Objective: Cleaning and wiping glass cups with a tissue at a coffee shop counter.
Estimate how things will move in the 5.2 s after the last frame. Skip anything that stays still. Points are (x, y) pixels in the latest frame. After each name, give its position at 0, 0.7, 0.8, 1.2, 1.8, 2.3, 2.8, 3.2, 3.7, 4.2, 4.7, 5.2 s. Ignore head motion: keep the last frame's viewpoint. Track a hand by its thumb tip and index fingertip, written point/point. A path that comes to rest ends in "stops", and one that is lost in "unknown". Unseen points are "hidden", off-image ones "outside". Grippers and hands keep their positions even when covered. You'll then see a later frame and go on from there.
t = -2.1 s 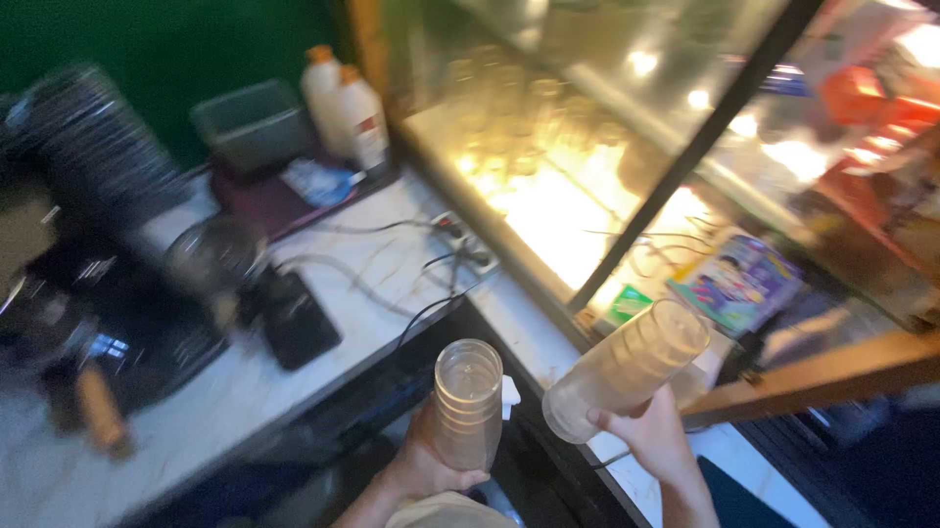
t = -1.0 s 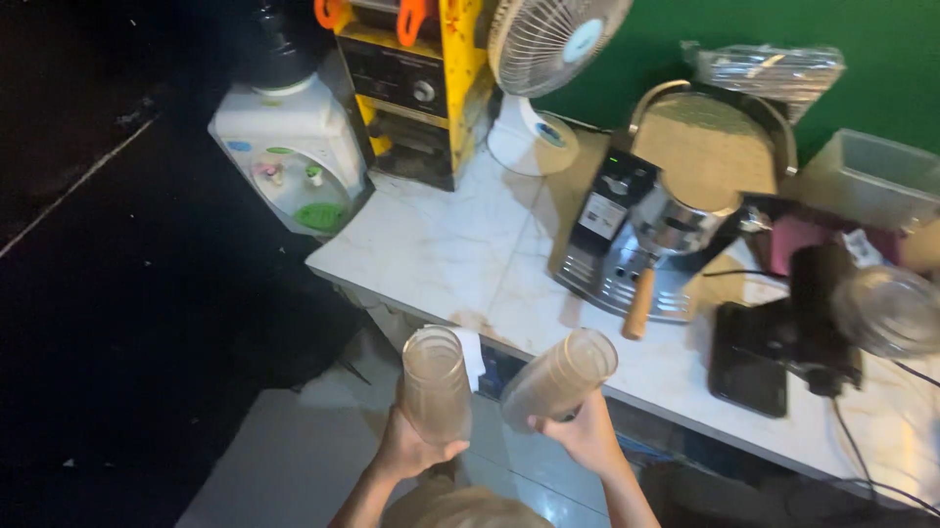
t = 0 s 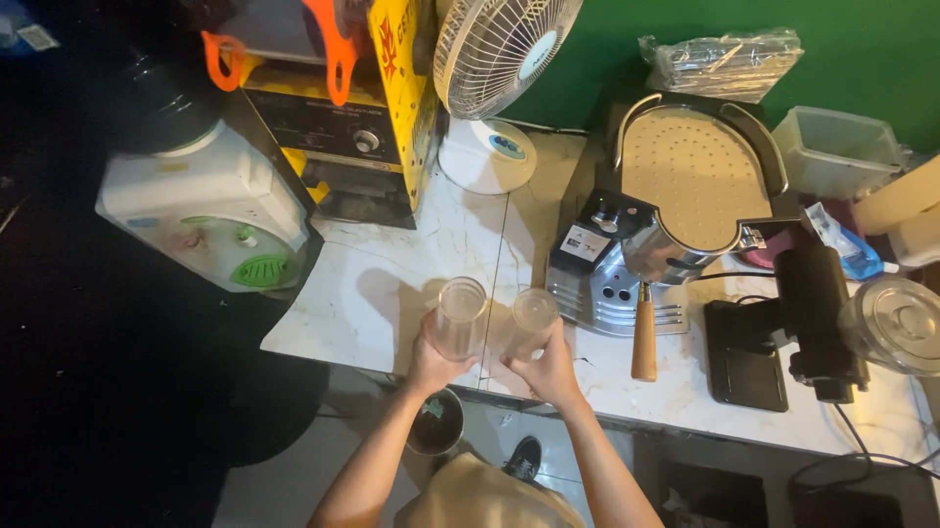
stack of clear plastic cups, rims up: (458, 318) (474, 313) (477, 314) (473, 315) (477, 315) stops
white tissue: hidden hidden (450, 293) (445, 285) (439, 279) (438, 275) (419, 280) (422, 274) (426, 274) (410, 274) (433, 274) (456, 270)
left hand: (485, 360)/(449, 308) (498, 363)/(465, 301) (503, 366)/(467, 300) (446, 353)/(458, 286) (447, 310)/(434, 282) (449, 312)/(429, 279) (443, 315)/(406, 284) (451, 302)/(402, 271) (466, 309)/(408, 269) (438, 298)/(394, 275) (450, 311)/(439, 281) (471, 316)/(463, 279)

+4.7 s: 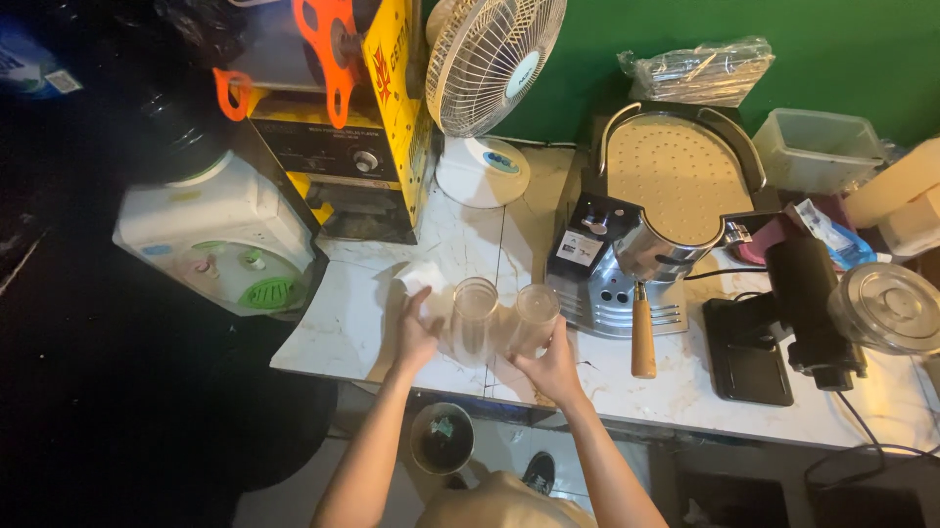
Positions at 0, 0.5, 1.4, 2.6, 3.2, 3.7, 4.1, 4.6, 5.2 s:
stack of clear plastic cups, rims up: (473, 320) (472, 319) (472, 320) (476, 315) (479, 312) (473, 307) (470, 306) (476, 312) (439, 289)
stack of clear plastic cups, upside down: (530, 323) (528, 324) (529, 322) (537, 310) (535, 311) (531, 312) (531, 312) (532, 327) (518, 300)
white tissue: (423, 282) (446, 277) (458, 278) (403, 333) hidden hidden hidden hidden hidden
left hand: (442, 318)/(429, 288) (462, 322)/(453, 286) (448, 324)/(456, 305) (405, 343)/(401, 327) (502, 363)/(471, 320) (498, 354)/(462, 311) (493, 355)/(458, 310) (491, 362)/(465, 311) (466, 344)/(441, 304)
right hand: (502, 355)/(536, 316) (503, 357)/(536, 315) (505, 359)/(536, 316) (514, 347)/(547, 304) (536, 344)/(572, 302) (571, 327)/(579, 291) (569, 317)/(583, 283) (509, 375)/(541, 312) (516, 346)/(544, 303)

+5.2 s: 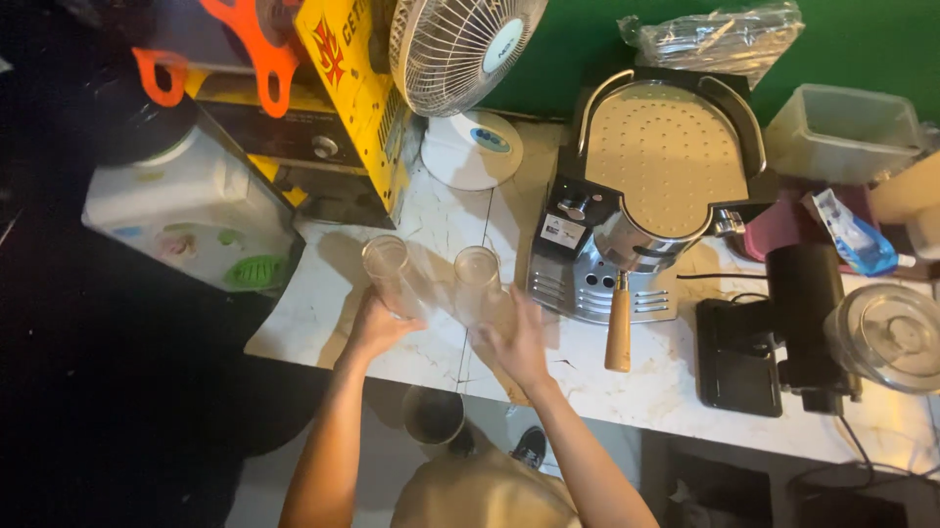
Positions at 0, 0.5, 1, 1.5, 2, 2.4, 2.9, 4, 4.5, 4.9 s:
stack of clear plastic cups, upside down: (476, 285) (446, 264) (446, 264) (446, 264) (446, 264) (446, 264) (446, 264) (484, 277) stops
white tissue: hidden (368, 353) (517, 302) (521, 297) (525, 291) (528, 287) (511, 367) hidden hidden hidden
espresso machine with wooden handle: (646, 195) (646, 195) (646, 195) (603, 139) (620, 128) (642, 149) stops
left hand: (431, 329)/(407, 288) (370, 362)/(368, 369) (534, 305)/(518, 300) (529, 287)/(519, 287) (533, 275)/(524, 274) (551, 289)/(537, 288) (497, 355)/(509, 351) (503, 312)/(463, 277) stops
right hand: (482, 330)/(511, 285) (576, 309)/(604, 290) (576, 306)/(571, 284) (576, 293)/(570, 273) (578, 276)/(572, 258) (589, 293)/(584, 272) (518, 363)/(524, 336) (461, 282)/(493, 233) (468, 288)/(478, 240) (465, 290)/(476, 241)

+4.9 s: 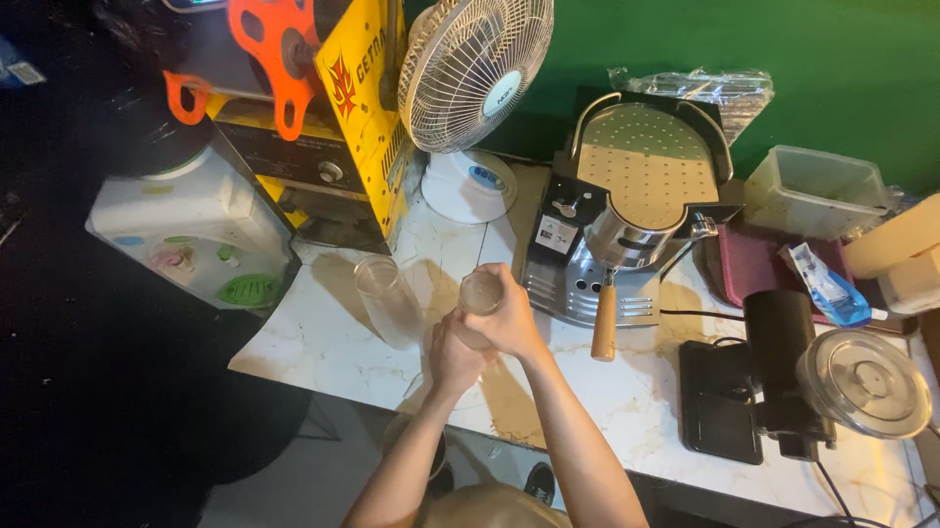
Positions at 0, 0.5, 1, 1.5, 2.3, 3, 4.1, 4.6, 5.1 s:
single clear plastic cup: hidden (536, 311) (549, 431) (528, 397) (551, 384) (550, 371) stops
white tissue: hidden hidden (452, 403) (448, 410) (484, 391) (519, 416) (544, 414) (545, 409) (588, 444)
small scrap of white tissue: hidden hidden hidden hidden hidden hidden (465, 439) (387, 474) hidden
left hand: (499, 349)/(466, 311) (502, 347)/(464, 305) (467, 412)/(443, 388) (435, 398)/(425, 374) (464, 393)/(471, 367) (493, 432)/(509, 378) (457, 437)/(460, 437) (386, 462)/(391, 462) (395, 468)/(394, 432)
right hand: (463, 319)/(477, 272) (506, 335)/(556, 268) (597, 472)/(586, 442) (522, 451)/(526, 396) (528, 411)/(555, 367) (526, 419)/(518, 396) (565, 407)/(559, 382) (566, 404)/(561, 385) (615, 440)/(606, 428)

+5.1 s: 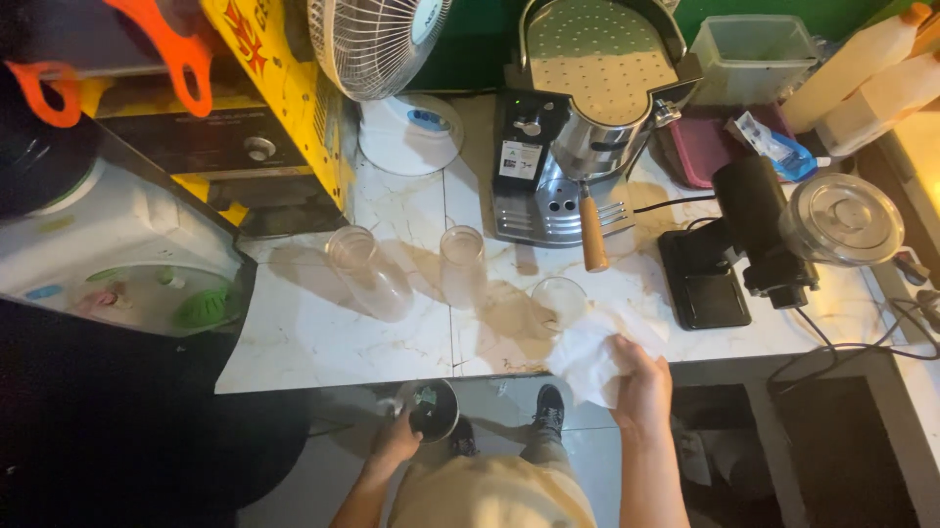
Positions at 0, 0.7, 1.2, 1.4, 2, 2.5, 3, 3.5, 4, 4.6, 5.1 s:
single clear plastic cup: (557, 305) (563, 316) (557, 325) (561, 339) (530, 392) (509, 382) (534, 401) (496, 405) (483, 395) (491, 377) (489, 370)
white tissue: (602, 356) (620, 349) (637, 297) (601, 289) (539, 315) (522, 322) (537, 313) (545, 355) (552, 325) (509, 393) (499, 415)
left hand: (417, 435)/(406, 403) (568, 365)/(517, 298) (513, 327)/(519, 311) (514, 332)/(515, 299) (478, 447)/(513, 350) (472, 424)/(501, 340) (495, 442)/(515, 347) (450, 418)/(483, 325) (434, 392)/(472, 314) (438, 373)/(467, 346) (443, 364)/(478, 356)
right hand: (626, 346)/(615, 338) (623, 355)/(628, 342) (621, 327)/(614, 305) (607, 325)/(598, 307) (548, 307)/(548, 299) (521, 330)/(522, 317) (544, 327)/(542, 324) (553, 357)/(537, 357) (606, 336)/(549, 325) (518, 416)/(504, 397) (501, 437)/(501, 426)

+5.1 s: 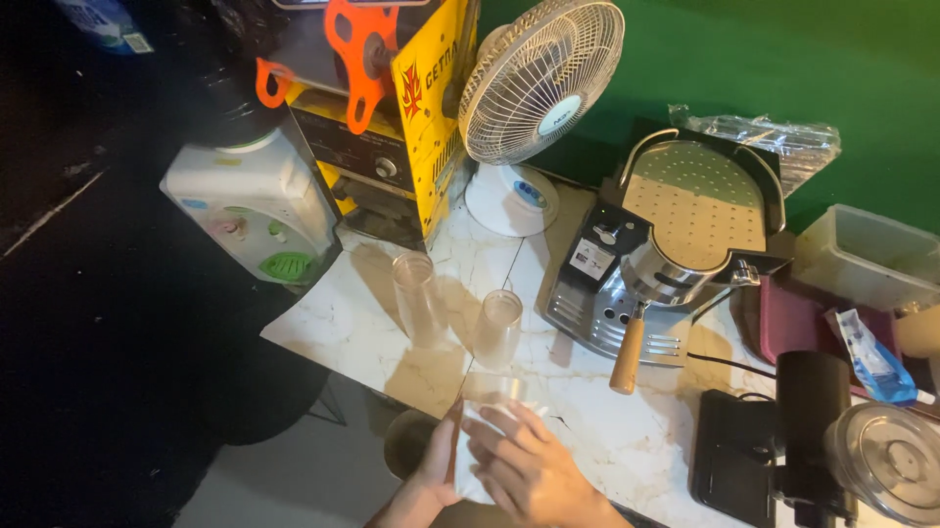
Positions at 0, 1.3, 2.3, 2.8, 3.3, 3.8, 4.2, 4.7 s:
single clear plastic cup: (491, 414) (495, 423) (503, 449) (502, 458) (491, 438) (475, 427) (480, 426) (489, 419)
white tissue: (482, 455) (478, 466) (502, 450) (490, 459) (475, 475) (467, 475) (470, 473) (476, 467)
left hand: (454, 396)/(487, 403) (459, 393)/(497, 411) (478, 409)/(512, 412) (467, 411)/(503, 419) (452, 412)/(497, 427) (439, 385)/(454, 439) (448, 384)/(454, 438) (450, 386)/(497, 397)
right hand: (476, 476)/(480, 465) (472, 494)/(453, 474) (499, 468)/(473, 440) (489, 478)/(466, 449) (471, 502)/(451, 487) (464, 515)/(436, 494) (466, 511)/(441, 491) (475, 502)/(457, 484)

